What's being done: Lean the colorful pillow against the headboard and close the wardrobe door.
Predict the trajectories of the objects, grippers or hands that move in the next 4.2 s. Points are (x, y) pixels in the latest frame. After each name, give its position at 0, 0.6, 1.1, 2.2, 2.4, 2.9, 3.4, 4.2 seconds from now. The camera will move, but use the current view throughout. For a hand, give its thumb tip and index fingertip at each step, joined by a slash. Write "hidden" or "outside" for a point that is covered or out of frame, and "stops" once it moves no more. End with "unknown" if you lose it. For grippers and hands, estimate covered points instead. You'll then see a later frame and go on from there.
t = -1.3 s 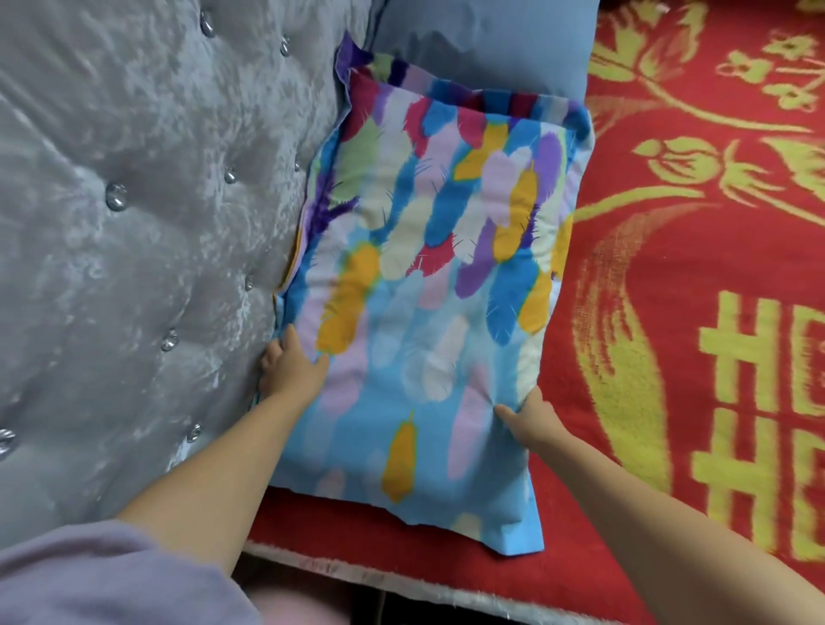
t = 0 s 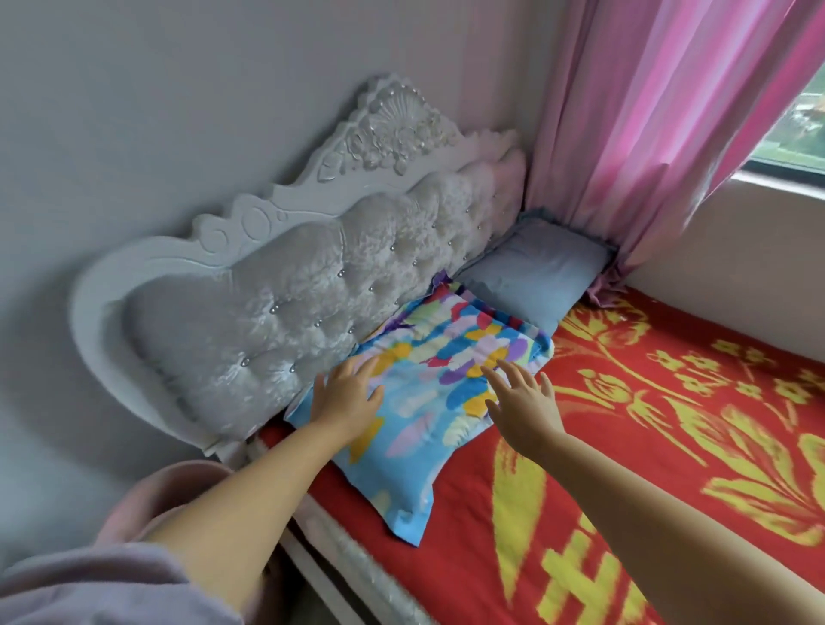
left hand: (380, 384)/(377, 354) outside unknown
right hand: (486, 396)/(484, 361) outside unknown

